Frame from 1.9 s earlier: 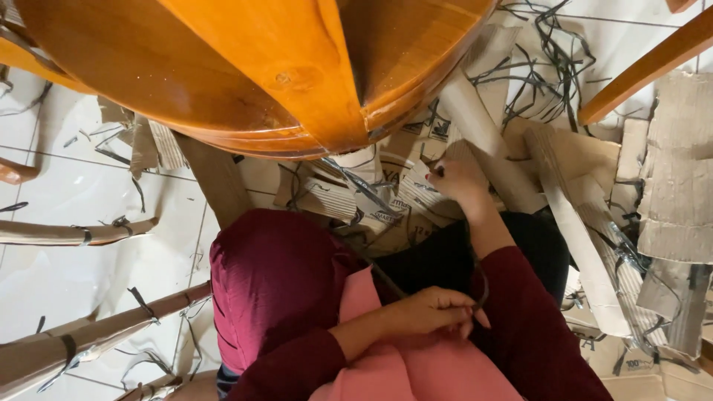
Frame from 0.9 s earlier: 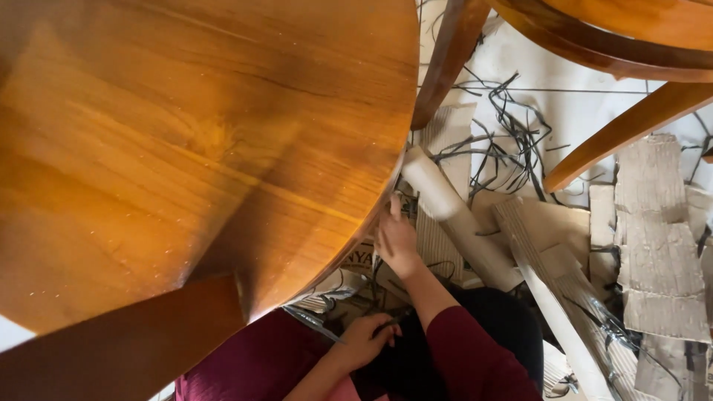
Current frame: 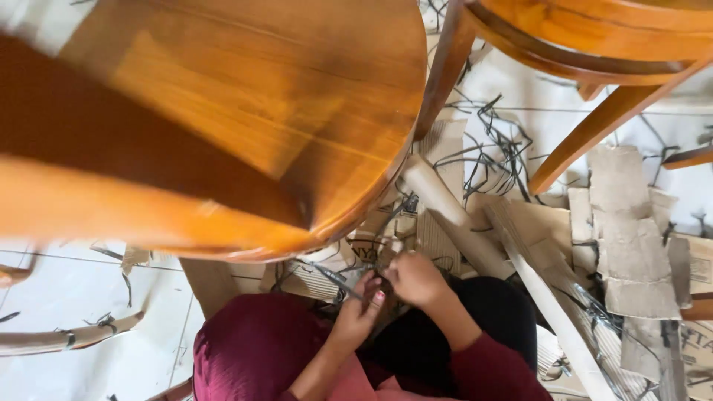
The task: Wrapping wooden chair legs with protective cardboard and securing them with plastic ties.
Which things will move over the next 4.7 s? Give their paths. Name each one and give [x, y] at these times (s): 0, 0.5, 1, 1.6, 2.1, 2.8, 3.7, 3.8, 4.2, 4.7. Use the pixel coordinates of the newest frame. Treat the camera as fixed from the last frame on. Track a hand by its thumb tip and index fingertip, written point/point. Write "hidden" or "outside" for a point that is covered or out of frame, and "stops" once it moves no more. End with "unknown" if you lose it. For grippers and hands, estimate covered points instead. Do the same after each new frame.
black plastic tie: [379, 276] [361, 328] [350, 334] [362, 293] [372, 271] [352, 259] [348, 298] [347, 299] [342, 306] [334, 298]
left hand: [380, 299]/[372, 273] [346, 336]/[365, 314] [315, 331]/[322, 344] [309, 315]/[312, 303] [328, 293]/[321, 262] [296, 255]/[310, 244] [333, 302]/[334, 295] [332, 300]/[336, 293] [338, 303]/[338, 308] [331, 293]/[332, 299]
right hand: [391, 275]/[396, 279] [367, 345]/[363, 341] [379, 335]/[376, 333] [412, 294]/[412, 288] [421, 253]/[419, 247] [388, 220]/[385, 228] [355, 306]/[356, 301] [353, 313]/[353, 307] [340, 317]/[336, 312] [339, 307]/[333, 306]

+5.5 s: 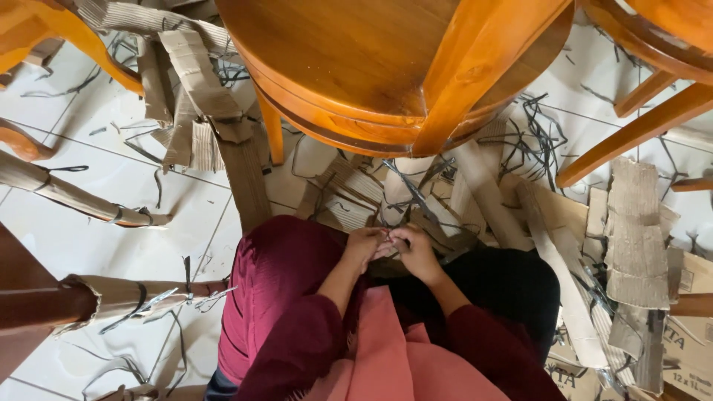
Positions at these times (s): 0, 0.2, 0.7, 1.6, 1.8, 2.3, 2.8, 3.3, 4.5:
left hand: [387, 231]/[386, 230] [375, 229]/[377, 228] [357, 224]/[355, 223] [380, 222]/[387, 223] [383, 223]/[390, 221] [390, 224]/[387, 220] [392, 227]/[387, 222] [391, 229]/[387, 223] [386, 228]/[384, 222]
right hand: [391, 240]/[388, 235] [392, 240]/[389, 233] [412, 219]/[410, 223] [416, 224]/[414, 220] [405, 235]/[402, 230] [400, 241]/[400, 234] [400, 233]/[399, 230] [396, 227]/[392, 221] [390, 233]/[390, 220]

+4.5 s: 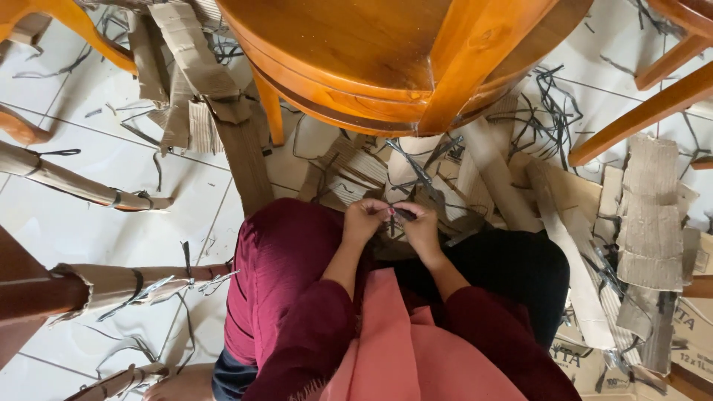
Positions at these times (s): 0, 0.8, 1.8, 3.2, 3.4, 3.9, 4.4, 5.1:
black plastic tie: [392, 215] [391, 214] [395, 211] [395, 208] [397, 207] [399, 210] [395, 209] [404, 205]
left hand: [389, 214]/[387, 208] [386, 215]/[387, 210] [386, 208]/[385, 205] [383, 207]/[381, 208] [388, 210]/[376, 196] [404, 213]/[387, 185] [404, 208]/[378, 190] [410, 204]/[373, 186]
right hand: [393, 218]/[393, 205] [392, 218]/[396, 206] [403, 214]/[402, 210] [409, 209]/[408, 205] [407, 207]/[412, 194] [404, 209]/[404, 198] [392, 210]/[392, 209] [408, 208]/[407, 203]

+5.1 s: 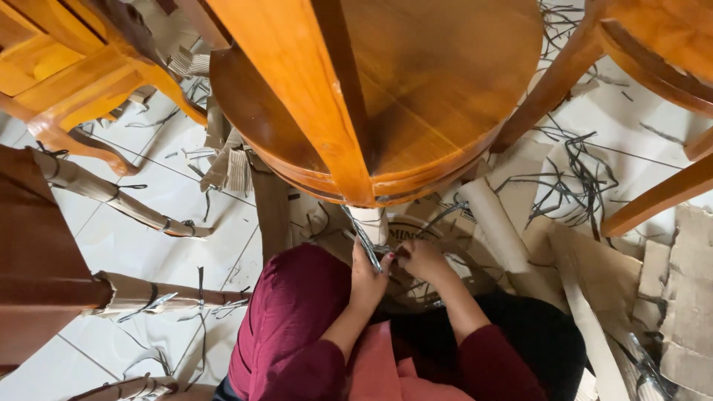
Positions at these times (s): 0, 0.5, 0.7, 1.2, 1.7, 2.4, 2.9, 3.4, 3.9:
wooden chair with round seat: [377, 65] [377, 76] [363, 90] [350, 106] [398, 104] [415, 84] [411, 100] [406, 100] [401, 83]
left hand: [393, 257]/[360, 234] [395, 259]/[381, 241] [382, 247]/[356, 230] [370, 245]/[366, 237] [371, 253]/[367, 236] [358, 231]/[338, 207] [344, 222]/[329, 202] [346, 230]/[331, 214] [338, 225]/[327, 207]
right hand: [398, 260]/[402, 254] [447, 187]/[482, 176] [447, 173]/[463, 154] [456, 171]/[454, 167] [499, 198]/[496, 188] [462, 214]/[503, 196] [451, 247]/[473, 230] [445, 254]/[466, 230] [439, 236]/[455, 226]

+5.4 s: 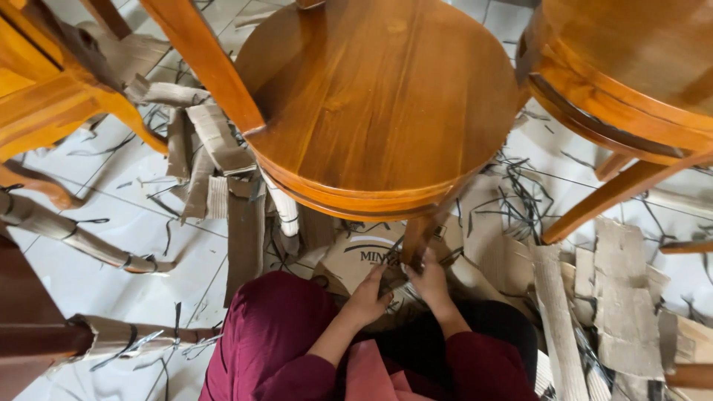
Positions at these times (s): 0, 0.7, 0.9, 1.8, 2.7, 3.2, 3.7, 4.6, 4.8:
wide corrugated cardboard sheet: [483, 223] [483, 223] [483, 223] [490, 215] [492, 269] [441, 311] [434, 309] [449, 281] [447, 258]
left hand: [390, 291]/[383, 263] [426, 327]/[437, 306] [440, 325]/[451, 304] [466, 275]/[463, 260] [464, 336]/[466, 288] [404, 316]/[406, 313] [405, 319]/[410, 315] [428, 280]/[437, 273] [430, 261]/[434, 244]
right hand: [404, 263]/[422, 251] [443, 301]/[445, 293] [459, 290]/[462, 281] [461, 278]/[464, 283] [504, 286]/[509, 275] [490, 306]/[463, 290] [450, 306]/[455, 294] [433, 272]/[434, 268] [434, 269]/[439, 261]

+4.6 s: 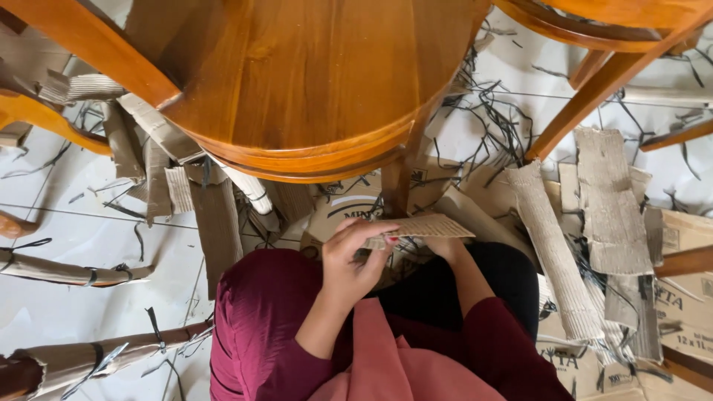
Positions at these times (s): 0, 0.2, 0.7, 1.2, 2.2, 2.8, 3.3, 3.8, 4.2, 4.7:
wide corrugated cardboard sheet: [418, 231] [416, 207] [396, 194] [398, 182] [405, 178] [385, 183] [383, 190] [380, 199] [371, 205] [387, 207]
left hand: [388, 235]/[396, 225] [391, 213]/[391, 194] [394, 222]/[377, 205] [384, 213]/[382, 202] [387, 216]/[388, 196] [379, 223]/[366, 217] [381, 219]/[349, 202] [379, 228]/[354, 214] [374, 231]/[352, 220] [370, 245]/[339, 220]
right hand: [411, 223]/[412, 218] [414, 220]/[419, 210] [398, 207]/[418, 198] [395, 206]/[416, 184] [387, 213]/[398, 195] [371, 227]/[382, 201] [367, 232]/[386, 206] [373, 237]/[387, 211] [371, 243]/[381, 221] [401, 236]/[425, 200]

